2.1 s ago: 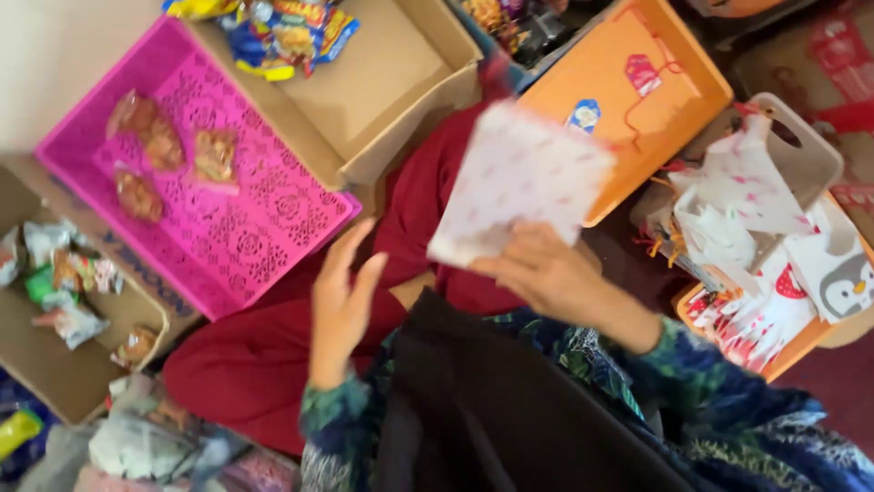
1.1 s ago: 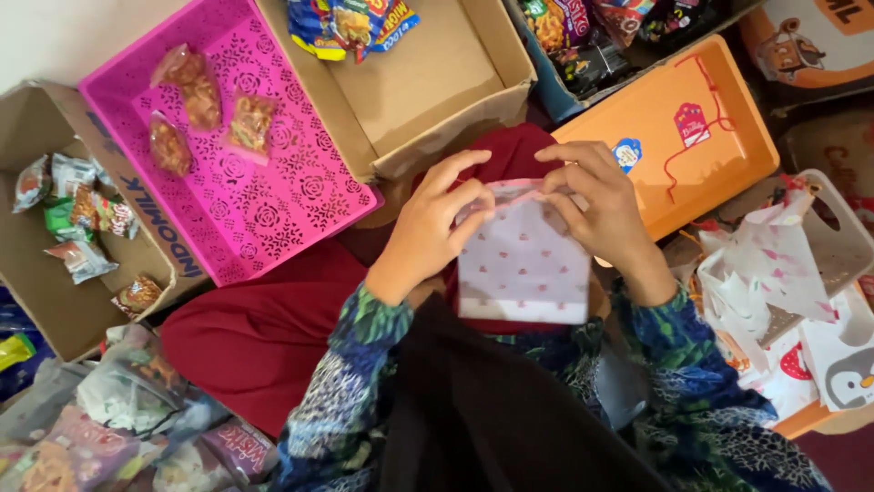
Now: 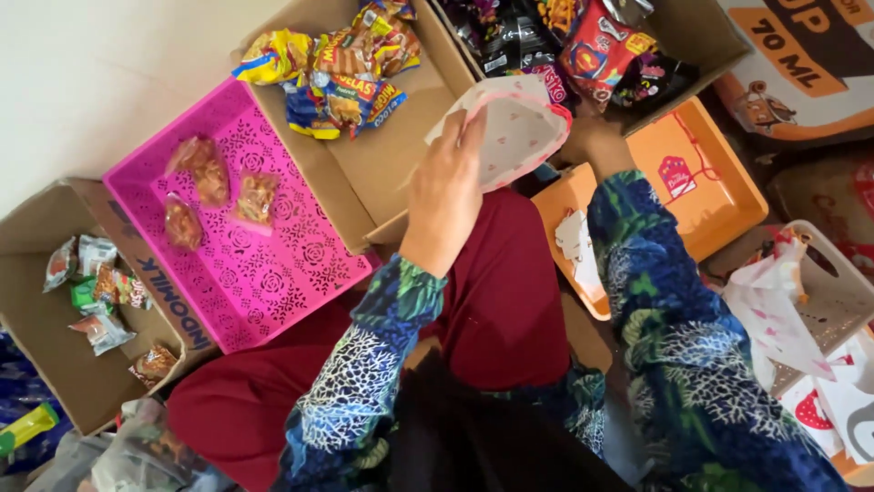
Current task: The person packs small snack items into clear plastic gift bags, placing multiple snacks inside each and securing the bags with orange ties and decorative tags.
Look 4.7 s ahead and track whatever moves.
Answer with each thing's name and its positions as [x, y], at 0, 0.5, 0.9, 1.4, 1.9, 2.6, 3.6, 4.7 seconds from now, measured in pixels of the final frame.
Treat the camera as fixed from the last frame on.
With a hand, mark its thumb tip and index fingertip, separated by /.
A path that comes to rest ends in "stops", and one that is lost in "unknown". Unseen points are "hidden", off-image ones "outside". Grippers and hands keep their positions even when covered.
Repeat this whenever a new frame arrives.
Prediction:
pink-patterned gift bag with red drawstring: [505, 130] [502, 152] [381, 204] [284, 264] [268, 325] [304, 257] [285, 199] [200, 355]
black and purple snack packet: [615, 160] [646, 142] [450, 258] [339, 310] [294, 365] [286, 283] [242, 190] hidden
yellow and brown noodle packet: [344, 52] [344, 52] [344, 52] [344, 52] [344, 52] [344, 52] [395, 107] [228, 343]
left hand: [461, 160]/[483, 113] [451, 180]/[477, 138] [404, 249]/[408, 192] [303, 325]/[316, 291] [312, 372]/[311, 295] [285, 310]/[276, 256] [279, 240]/[248, 164] [298, 387]/[306, 333]
right hand: [550, 159]/[561, 124] [647, 191]/[673, 125] [479, 278]/[481, 228] [353, 301]/[341, 279] [336, 336]/[316, 336] [321, 279]/[298, 278] [424, 121]/[419, 90] [310, 359]/[287, 341]

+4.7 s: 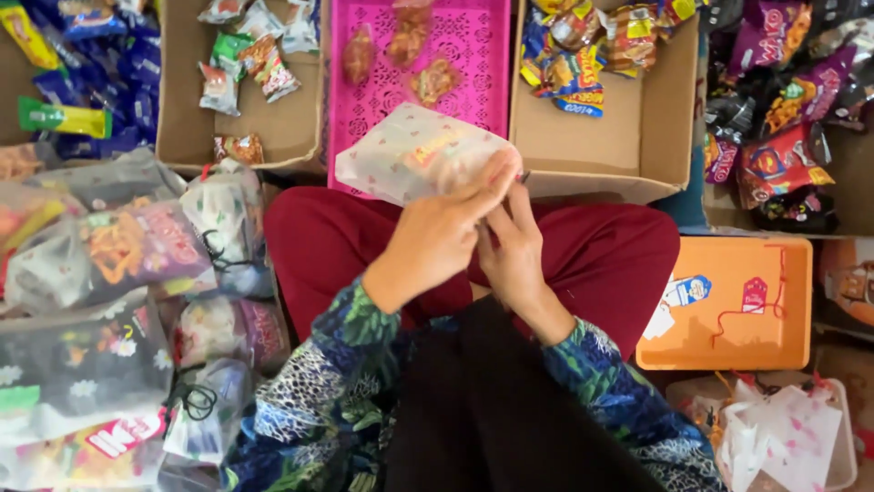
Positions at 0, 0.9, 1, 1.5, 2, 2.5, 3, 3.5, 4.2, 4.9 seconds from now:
pink-patterned gift bag with red drawstring: [417, 154] [394, 178] [372, 166] [200, 85] [221, 86] [245, 126] [246, 236] [314, 161] [186, 75] [233, 93]
yellow and brown noodle packet: [444, 157] [376, 176] [357, 164] [171, 80] [174, 72] [221, 120] hidden hidden hidden hidden
blue Pilus snack packet: hidden hidden [292, 23] [292, 23] [300, 18] [292, 116] [299, 221] [297, 180] [155, 63] [208, 85]
blue Pilus snack packet: hidden hidden hidden hidden [61, 18] [61, 18] [61, 18] [61, 18] [61, 18] [115, 10]
left hand: [473, 226]/[522, 181] [398, 227]/[416, 207] [391, 218]/[412, 191] [218, 155]/[167, 99] [228, 147]/[183, 87] [258, 172]/[217, 101] [298, 280]/[282, 204] [279, 165]/[282, 97] [132, 66]/[107, 68] [164, 57]/[116, 6]
right hand: [478, 217]/[477, 188] [414, 219]/[406, 207] [402, 206]/[388, 192] [319, 56]/[305, 18] [316, 49]/[327, 50] [329, 126]/[361, 90] [307, 268]/[291, 245] [328, 157]/[305, 142] [205, 55]/[179, 43] [255, 79]/[237, 68]

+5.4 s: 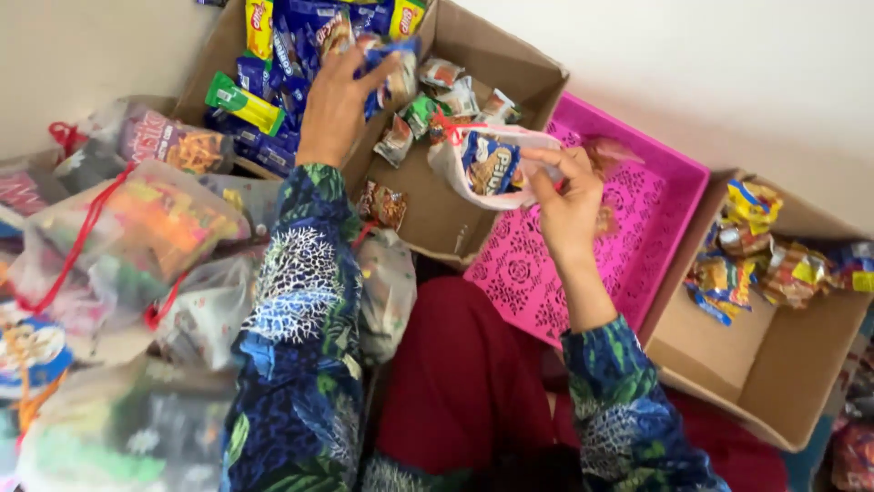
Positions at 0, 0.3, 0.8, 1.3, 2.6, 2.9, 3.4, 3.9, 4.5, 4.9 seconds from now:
pink-patterned gift bag with red drawstring: [492, 167] [497, 199] [539, 284] [566, 322] [595, 402] [590, 392] [613, 391] [616, 414] outside [587, 436]
blue Pilus snack packet: [490, 164] [500, 202] [541, 277] [560, 311] hidden hidden hidden hidden hidden hidden
blue Pilus snack packet: [391, 75] [438, 185] stops
dark blue biscuit packet: hidden [362, 91] [385, 118] [534, 303] [594, 399] [582, 392] [612, 382] [623, 417] [594, 489] hidden
left hand: [368, 84]/[397, 55] [354, 92]/[307, 15] [357, 88]/[342, 41] [517, 276]/[508, 239] [556, 405]/[591, 375] [538, 389]/[561, 358] [531, 387]/[553, 373] [538, 397]/[554, 363] [576, 475]/[613, 451] [383, 430]/[374, 409]
right hand: [532, 174]/[526, 158] [540, 198]/[539, 185] [578, 265]/[578, 246] [608, 311]/[586, 278] [598, 418]/[607, 367] [613, 418]/[621, 376] [691, 385]/[701, 373] [713, 397]/[715, 386] [617, 444]/[634, 447] [779, 405]/[790, 400]

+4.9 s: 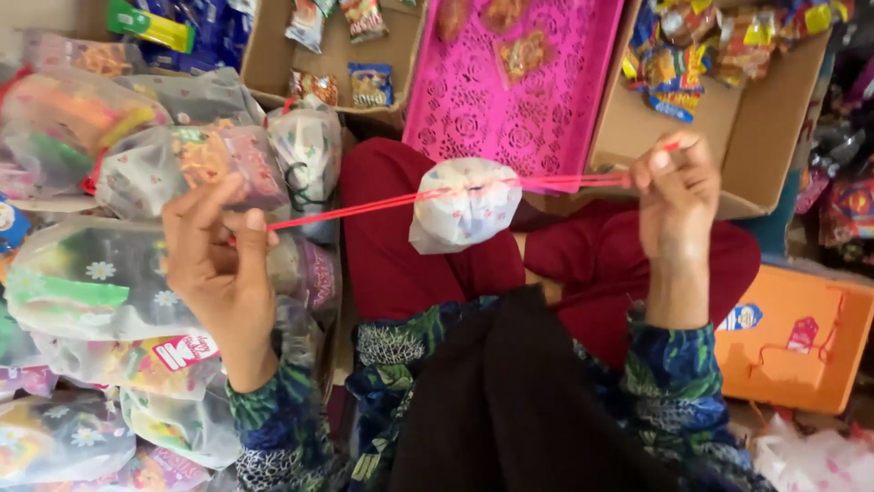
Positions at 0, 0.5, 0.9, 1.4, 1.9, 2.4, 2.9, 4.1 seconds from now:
pink-patterned gift bag with red drawstring: [464, 205] [544, 189] [703, 304] [751, 391] [776, 373] [714, 305] [591, 280] [584, 277]
blue gift tag: [740, 318] [740, 318] [740, 318] [865, 325] [838, 321] [829, 284] [627, 239] [620, 280]
left hand: [263, 216]/[238, 185] [487, 254]/[471, 197] [606, 326]/[626, 283] [783, 335]/[790, 348] [802, 307]/[811, 318] [736, 245]/[749, 249] [612, 252]/[600, 219] [601, 221]/[609, 207]
right hand: [653, 158]/[660, 149] [523, 234]/[525, 216] outside outside [813, 322]/[855, 328] [843, 278]/outside [627, 237]/[639, 209] [594, 246]/[593, 235]

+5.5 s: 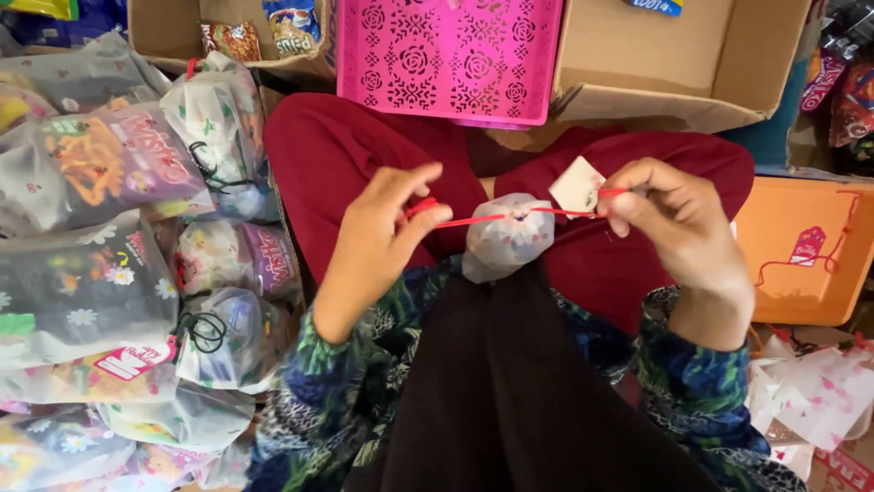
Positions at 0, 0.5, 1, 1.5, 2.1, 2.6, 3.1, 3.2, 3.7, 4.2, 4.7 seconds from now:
pink-patterned gift bag with red drawstring: [508, 239] [482, 213] [474, 237] [461, 212] [439, 218] [391, 293] outside outside hidden hidden hidden
blue gift tag: [578, 186] [506, 177] [497, 263] hidden hidden hidden hidden hidden hidden hidden hidden
left hand: [441, 211]/[437, 181] [495, 226]/[515, 223] [461, 190]/[483, 219] [456, 221]/[461, 237] [433, 248]/[431, 227] [374, 284]/[353, 254] outside outside [41, 305]/outside [366, 194]/[359, 168] [364, 204]/[355, 179]
right hand: [616, 202]/[605, 192] [556, 251]/[533, 242] [489, 220]/[497, 157] [477, 215]/[480, 212] [491, 224]/[478, 228] [553, 142]/[536, 117] unknown

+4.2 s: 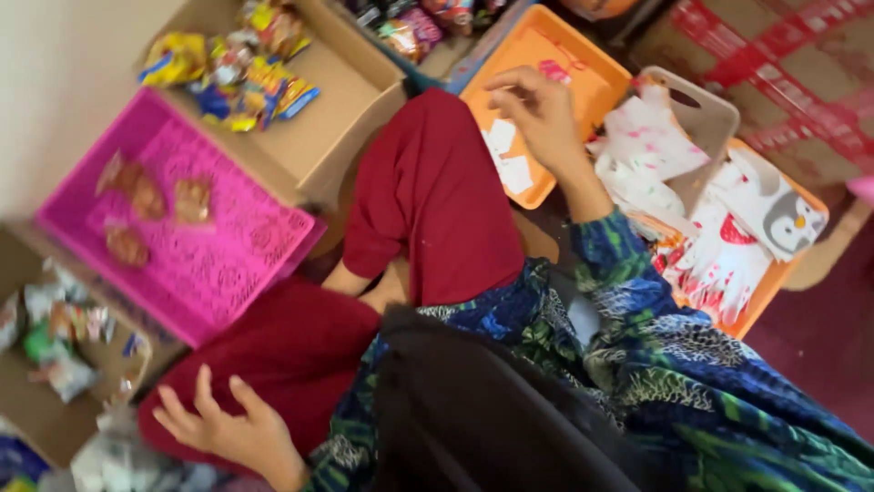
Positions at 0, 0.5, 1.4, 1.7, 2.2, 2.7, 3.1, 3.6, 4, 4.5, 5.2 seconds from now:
daisy gift bag with orange drawstring: hidden [648, 180] [696, 129] [781, 58] [443, 143] [346, 206] [346, 237] [362, 161] [412, 77] [437, 10] [296, 143]
red snack packet: outside outside outside outside outside outside outside outside outside outside [356, 165]
left hand: [238, 383]/[212, 374] [275, 374]/[252, 365] [329, 305]/[311, 286] [336, 290]/[321, 268] [396, 184]/[380, 148] [300, 231]/[327, 215] [292, 232]/[301, 219] [314, 188]/[324, 155] [350, 116]/[350, 56] [381, 57]/outside [316, 188]/[299, 121]
right hand: [496, 100]/[490, 93] [662, 127]/[675, 115] [682, 139]/[706, 119] [800, 53]/[794, 59] [491, 124]/[484, 117] [368, 171]/[356, 170] [343, 203]/[345, 209] [415, 137]/[405, 112] outside outside [364, 154]/[357, 151]

